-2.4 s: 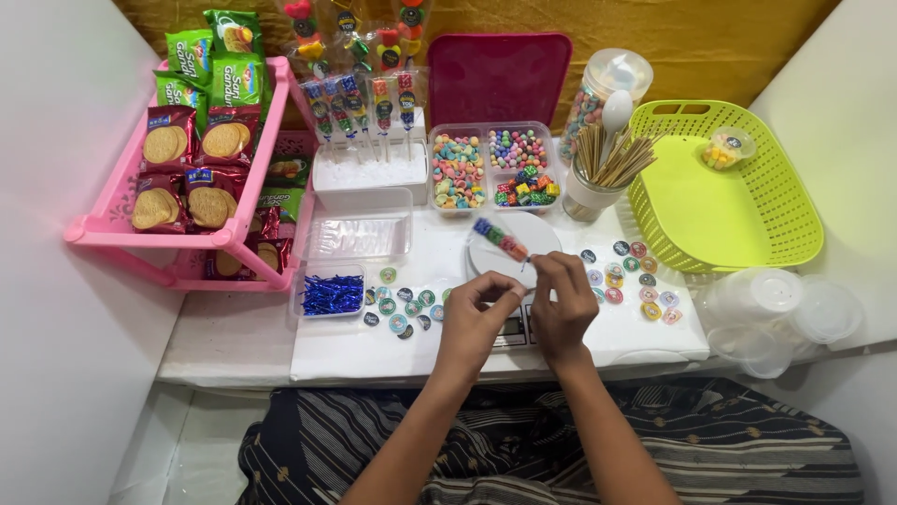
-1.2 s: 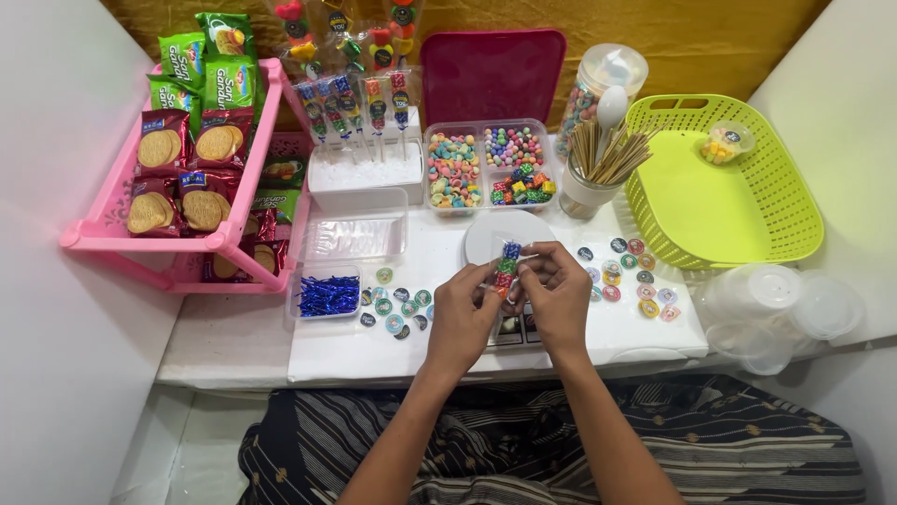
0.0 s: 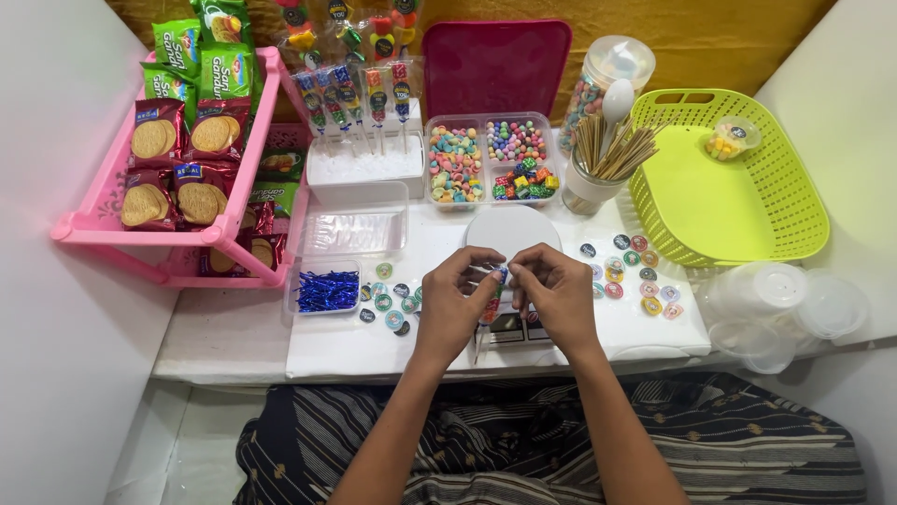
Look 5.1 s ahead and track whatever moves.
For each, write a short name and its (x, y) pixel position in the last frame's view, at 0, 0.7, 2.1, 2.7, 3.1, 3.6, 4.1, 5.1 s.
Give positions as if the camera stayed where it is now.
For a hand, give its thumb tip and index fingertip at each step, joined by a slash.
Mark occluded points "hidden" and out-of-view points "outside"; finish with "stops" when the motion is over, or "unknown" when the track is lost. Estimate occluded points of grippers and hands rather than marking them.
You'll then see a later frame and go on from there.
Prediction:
wrapped skewer of colorful dice beads: (493, 299) (491, 305) (489, 294) (474, 276) (483, 257) stops
left hand: (498, 276)/(502, 258) (484, 271)/(492, 271) (481, 267)/(481, 252) (461, 251)/(454, 241) (485, 275)/(475, 254) (493, 270)/(481, 248) (435, 307)/(441, 290) (409, 320)/(417, 313)
right hand: (514, 268)/(509, 271) (505, 277)/(502, 280) (502, 274)/(499, 260) (488, 315)/(480, 292) (491, 302)/(488, 278) (496, 291)/(496, 272) (499, 286)/(499, 268) (495, 289)/(492, 272)

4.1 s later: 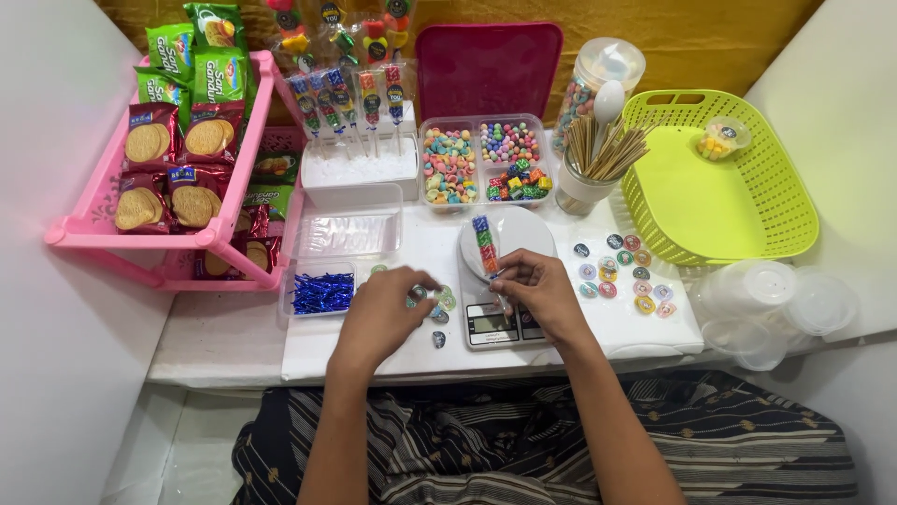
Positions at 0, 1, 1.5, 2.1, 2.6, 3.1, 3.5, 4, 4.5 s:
wrapped skewer of colorful dice beads: (486, 250) (481, 254) (482, 254) (473, 261) (464, 267) stops
left hand: (430, 307)/(435, 290) (404, 320)/(412, 313) (404, 302)/(411, 299) (439, 268)/(446, 269) (451, 258)/(457, 262) (450, 258)/(460, 261) (452, 260)/(459, 258) (460, 257)/(458, 260) (461, 262)/(461, 259)
right hand: (493, 286)/(493, 268) (489, 289)/(486, 272) (488, 289)/(487, 273) (482, 297)/(480, 281) (477, 302)/(474, 286) stops

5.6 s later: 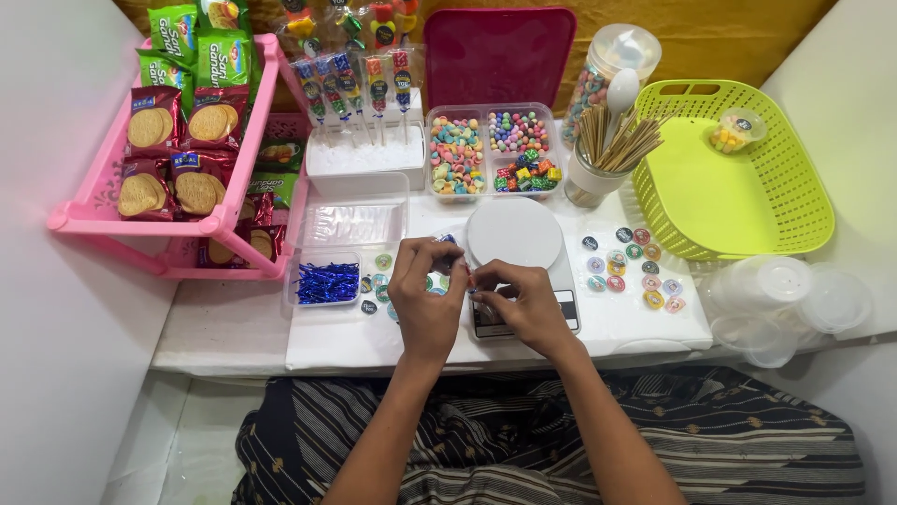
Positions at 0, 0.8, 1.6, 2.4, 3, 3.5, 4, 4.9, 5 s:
wrapped skewer of colorful dice beads: (460, 265) (459, 257) (471, 250) (471, 250) (489, 234) (490, 237) (453, 228) (294, 96) (296, 95)
round black sticker: hidden hidden (467, 241) (467, 243) (486, 222) (487, 226) (446, 217) (288, 87) (290, 86)
left hand: (460, 258)/(462, 254) (456, 256)/(465, 243) (460, 250)/(468, 238) (462, 255)/(434, 204) (487, 262)/(466, 229) (500, 269)/(489, 253) (467, 253)/(466, 251) (310, 124)/(302, 114) (311, 125)/(304, 115)
right hand: (475, 297)/(466, 283) (467, 295)/(466, 281) (479, 289)/(477, 274) (479, 289)/(477, 275) (488, 272)/(491, 257) (489, 271)/(492, 261) (500, 263)/(497, 253) (513, 249)/(505, 255) (511, 248)/(504, 255)

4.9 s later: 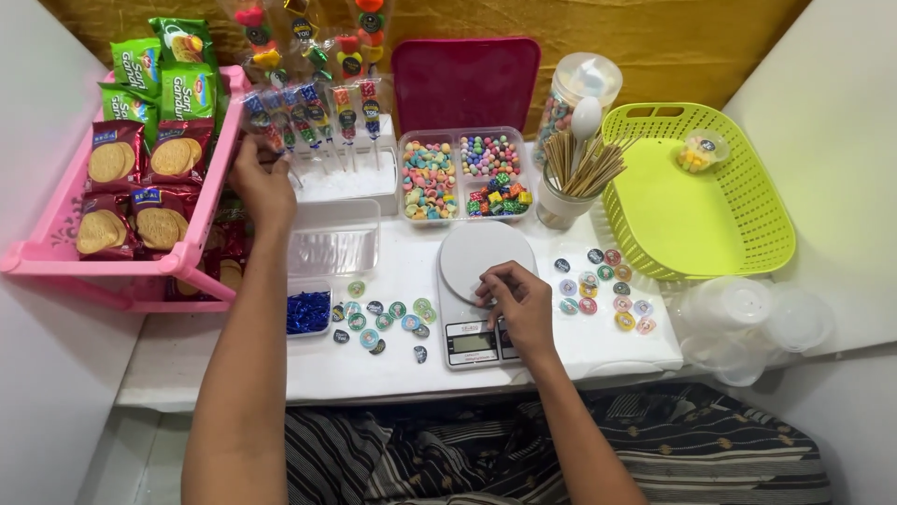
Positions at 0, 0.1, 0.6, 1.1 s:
left hand: (285, 155)/(275, 145) (286, 156)/(278, 146) (276, 158)/(268, 150) (281, 180)/(283, 159)

